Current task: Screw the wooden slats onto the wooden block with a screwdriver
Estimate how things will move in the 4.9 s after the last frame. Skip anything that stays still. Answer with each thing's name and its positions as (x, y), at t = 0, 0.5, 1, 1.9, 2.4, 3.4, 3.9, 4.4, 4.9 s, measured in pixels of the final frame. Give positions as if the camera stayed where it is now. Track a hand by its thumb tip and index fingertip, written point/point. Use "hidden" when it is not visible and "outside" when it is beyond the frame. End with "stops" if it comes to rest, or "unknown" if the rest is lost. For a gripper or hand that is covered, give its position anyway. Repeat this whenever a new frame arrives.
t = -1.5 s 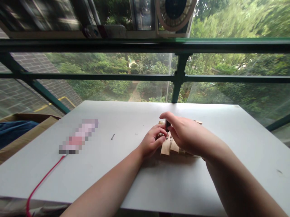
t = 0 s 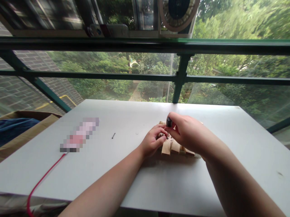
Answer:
right hand: (168, 128)/(174, 128) (166, 127)/(175, 127) (174, 126)/(165, 118) (168, 126)/(179, 127) (167, 126)/(180, 128) (173, 134)/(163, 125) (170, 128)/(172, 126) (170, 125)/(170, 124) (174, 128)/(168, 126)

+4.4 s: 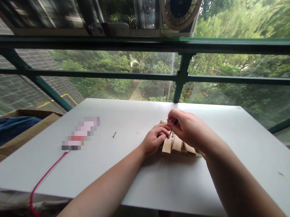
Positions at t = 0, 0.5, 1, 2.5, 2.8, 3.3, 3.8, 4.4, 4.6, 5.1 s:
left hand: (166, 135)/(169, 137) (166, 136)/(169, 138) (166, 136)/(171, 135) (166, 136)/(169, 138) (166, 135)/(169, 137) (166, 135)/(170, 136) (166, 136)/(169, 131) (167, 135)/(170, 132) (167, 135)/(170, 132) (166, 135)/(170, 135)
right hand: (171, 124)/(171, 123) (175, 128)/(170, 125) (171, 129)/(174, 127) (172, 129)/(171, 127) (171, 128)/(173, 128) (174, 128)/(173, 125) (171, 127)/(174, 127) (170, 122)/(177, 127) (173, 124)/(178, 128) (175, 121)/(180, 127)

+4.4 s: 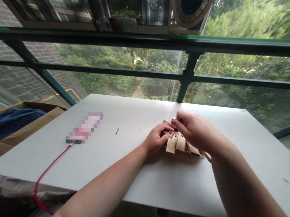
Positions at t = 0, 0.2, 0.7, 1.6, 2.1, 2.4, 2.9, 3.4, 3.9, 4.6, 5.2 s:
right hand: (175, 121)/(182, 127) (178, 123)/(183, 128) (180, 121)/(185, 127) (174, 125)/(182, 129) (176, 117)/(183, 128) (176, 123)/(176, 130) (172, 124)/(180, 132) (172, 121)/(180, 131) (173, 124)/(172, 124) (178, 125)/(176, 123) (175, 126)/(180, 125)

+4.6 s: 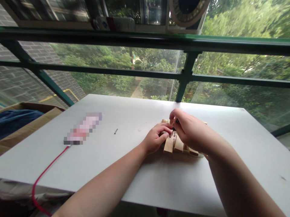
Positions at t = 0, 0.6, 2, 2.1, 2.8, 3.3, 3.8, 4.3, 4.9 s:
right hand: (177, 124)/(174, 123) (173, 125)/(178, 125) (180, 128)/(178, 126) (178, 128)/(177, 125) (174, 126)/(179, 126) (174, 125)/(178, 126) (172, 126)/(181, 128) (171, 126)/(174, 125) (178, 130)/(174, 127)

